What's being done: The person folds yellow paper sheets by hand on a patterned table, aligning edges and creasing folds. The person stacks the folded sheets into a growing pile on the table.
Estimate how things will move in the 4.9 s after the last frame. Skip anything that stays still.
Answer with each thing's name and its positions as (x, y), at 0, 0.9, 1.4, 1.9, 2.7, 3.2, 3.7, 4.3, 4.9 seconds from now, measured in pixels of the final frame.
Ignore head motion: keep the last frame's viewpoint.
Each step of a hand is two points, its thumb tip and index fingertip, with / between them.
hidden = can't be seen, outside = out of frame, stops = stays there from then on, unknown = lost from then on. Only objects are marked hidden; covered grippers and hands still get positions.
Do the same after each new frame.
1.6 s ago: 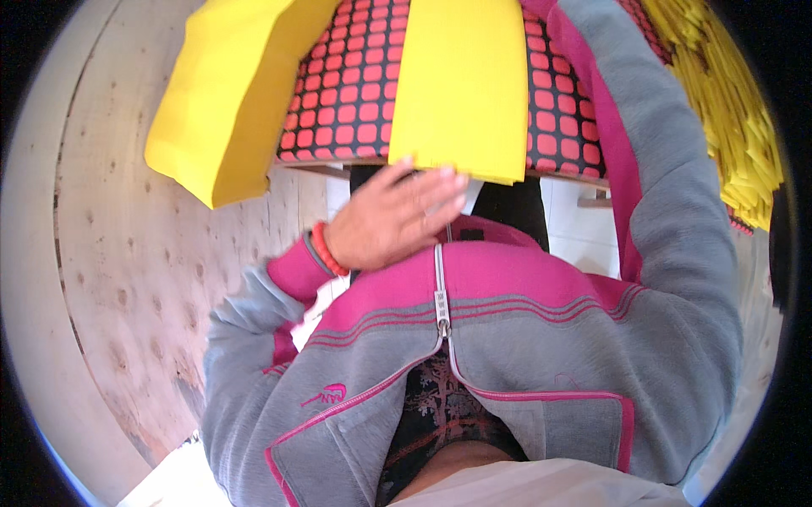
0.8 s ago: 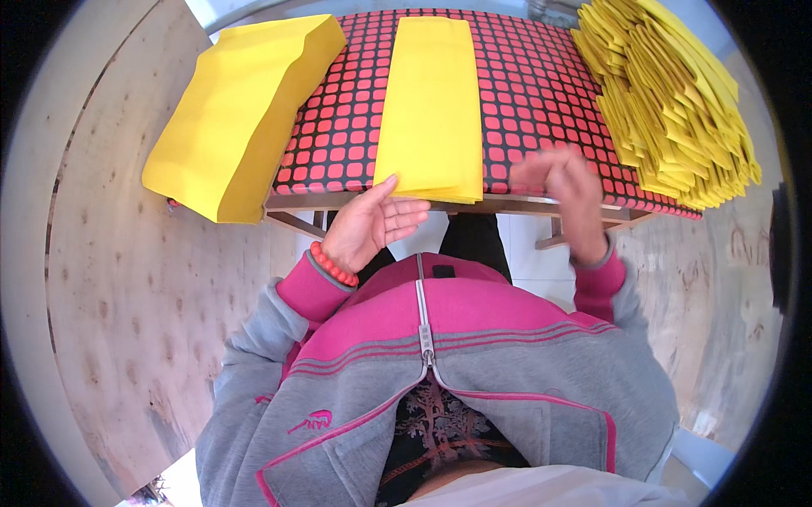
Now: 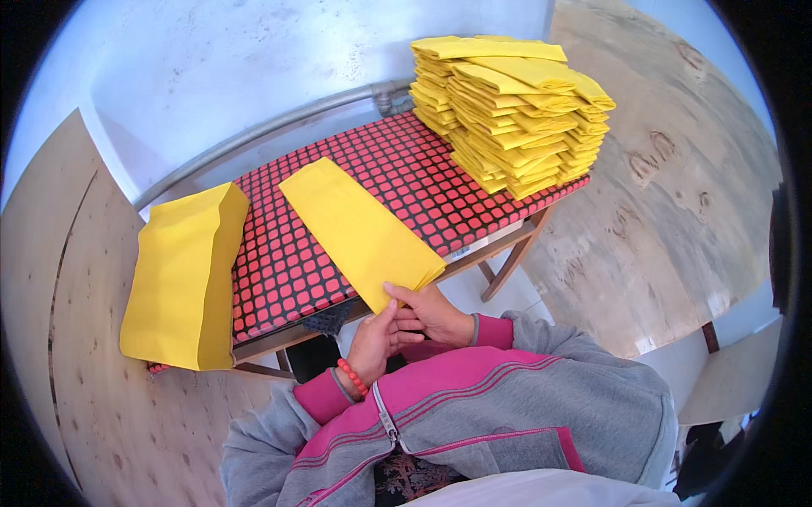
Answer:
folded yellow paper bundle: (359, 228) (421, 252) (469, 280) (502, 241) (529, 76) (523, 76) hidden hidden hidden
left hand: (387, 297)/(414, 313) (375, 270)/(406, 277) (361, 276)/(379, 274) (378, 243)/(387, 227) (475, 68)/(470, 72) (470, 72)/(467, 77) (369, 108)/(378, 107) (274, 357)/(273, 348) (280, 377)/(281, 369)
right hand: (386, 285)/(381, 280) (512, 301)/(500, 281) (557, 308)/(542, 277) (603, 265)/(586, 232) (596, 82)/(597, 85) (589, 78)/(590, 81) (635, 140)/(624, 135) (377, 342)/(372, 337) (334, 307)/(332, 300)

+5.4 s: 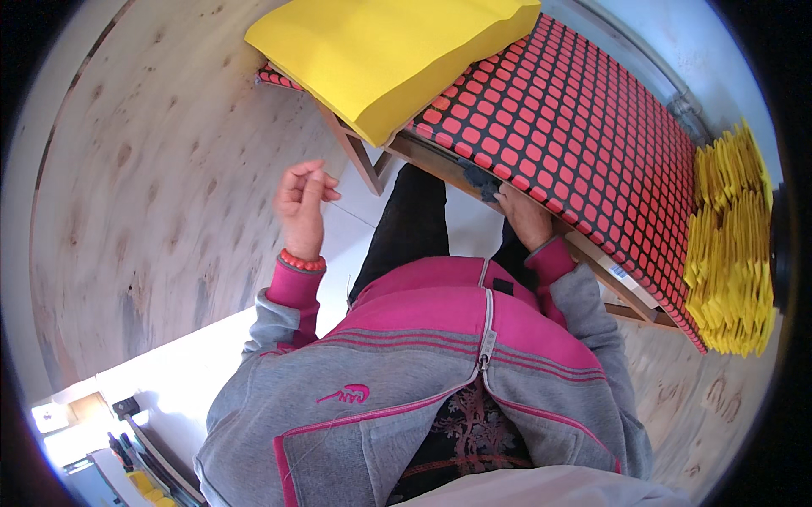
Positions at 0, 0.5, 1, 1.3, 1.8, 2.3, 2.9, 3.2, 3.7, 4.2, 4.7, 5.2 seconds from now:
bunch of flat yellow paper sheets: (381, 35) (381, 35) (381, 35) (401, 42) (398, 42) stops
left hand: (316, 173)/(320, 162) (279, 103)/(289, 81) (332, 68)/(348, 58) (337, 66)/(355, 60) (323, 102)/(339, 74) (334, 109)/(345, 93) (338, 94)/(332, 88) (338, 98)/(337, 92) (345, 90)/(343, 78) (335, 108)/(341, 100) (338, 97)/(343, 89) (335, 94)/(342, 85)
right hand: (497, 195)/(500, 186) (490, 257)/(499, 253) (378, 117)/(359, 99) (383, 122)/(368, 105) (371, 104)/(370, 95) (370, 102)/(369, 93) (382, 106)/(375, 94) (381, 116)/(386, 88) (385, 118)/(389, 91) (382, 100)/(381, 90) stops

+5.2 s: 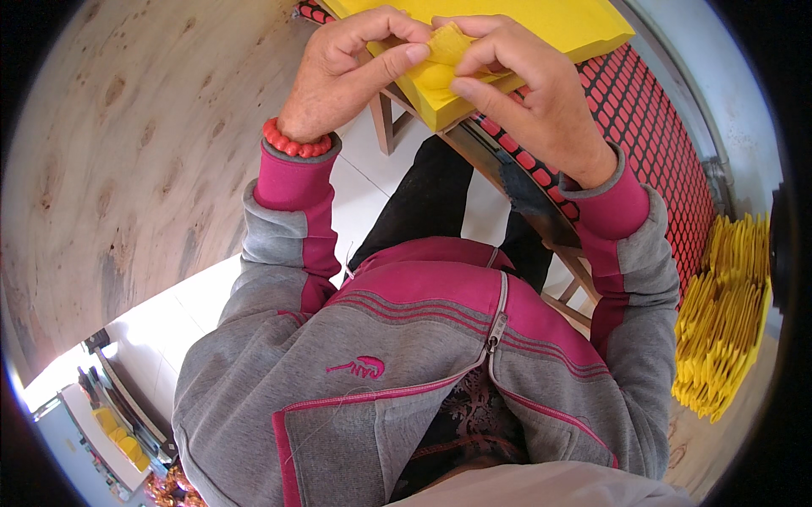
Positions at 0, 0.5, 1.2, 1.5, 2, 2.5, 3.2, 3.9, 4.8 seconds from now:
bunch of flat yellow paper sheets: (477, 9) (477, 10) (428, 70) (425, 67) (467, 28) (476, 2) (464, 11) stops
right hand: (466, 83)/(467, 68) (462, 81)/(469, 69) (500, 237)/(502, 223) (526, 214)/(529, 200) (530, 204)/(532, 193) (511, 243)/(514, 225) (466, 85)/(466, 63) (467, 81)/(486, 61) (465, 70)/(481, 50)

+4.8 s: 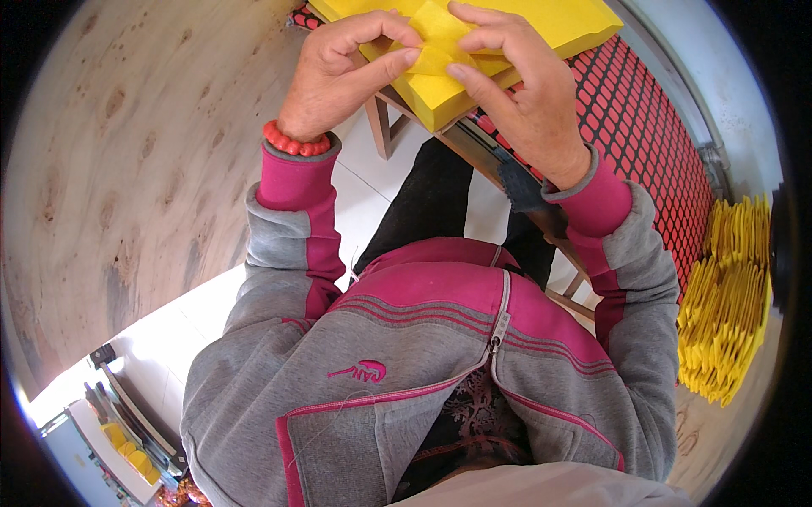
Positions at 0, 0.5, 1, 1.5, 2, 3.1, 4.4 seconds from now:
left hand: (394, 57)/(403, 45) (389, 40)/(392, 26) (379, 44)/(396, 36) (390, 49)/(398, 41) (386, 48)/(394, 42) (387, 45)/(395, 38) (387, 24)/(389, 20)
right hand: (459, 70)/(473, 49) (458, 76)/(466, 59) (456, 68)/(471, 55) (457, 69)/(472, 38) (456, 76)/(480, 50) (456, 69)/(468, 55) (520, 224)/(520, 210)

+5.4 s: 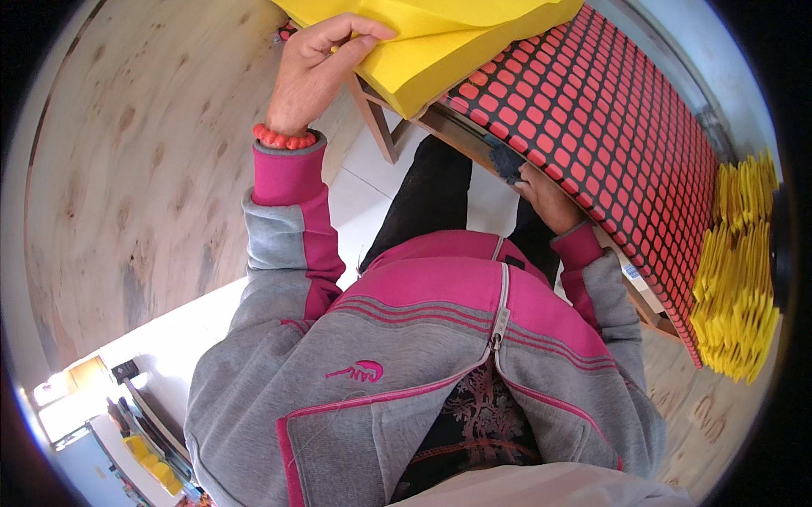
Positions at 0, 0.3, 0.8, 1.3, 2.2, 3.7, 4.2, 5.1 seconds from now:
left hand: (368, 39)/(386, 37) (359, 40)/(381, 35) (370, 40)/(392, 38) (356, 42)/(388, 42) (368, 58)/(367, 54) (367, 46)/(367, 34) (359, 61)/(374, 52) (361, 57)/(365, 52)
right hand: (521, 189)/(525, 175) (506, 220)/(506, 206) (412, 92)/(406, 78) (413, 69)/(406, 62) (412, 57)/(421, 47) (414, 68)/(417, 47) (415, 71)/(426, 54) (414, 72)/(423, 58)

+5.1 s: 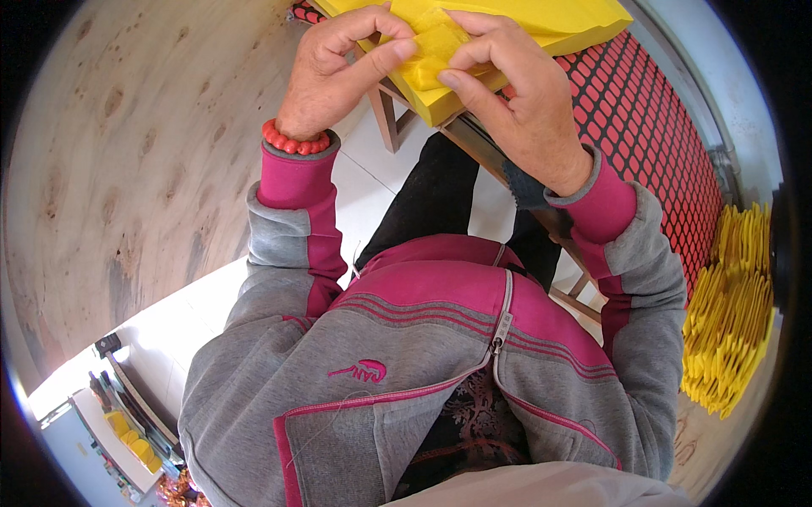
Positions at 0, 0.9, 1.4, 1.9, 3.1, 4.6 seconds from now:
bunch of flat yellow paper sheets: (462, 10) (460, 11) (460, 12) (460, 11) (407, 19) (466, 13)
left hand: (389, 50)/(393, 45) (393, 50)/(397, 35) (380, 47)/(392, 37) (392, 54)/(399, 41) (382, 17)/(360, 16) (383, 39)/(413, 38)
right hand: (452, 79)/(465, 66) (451, 83)/(455, 61) (453, 81)/(465, 64) (451, 76)/(466, 52) (530, 213)/(532, 199) (463, 83)/(454, 65)

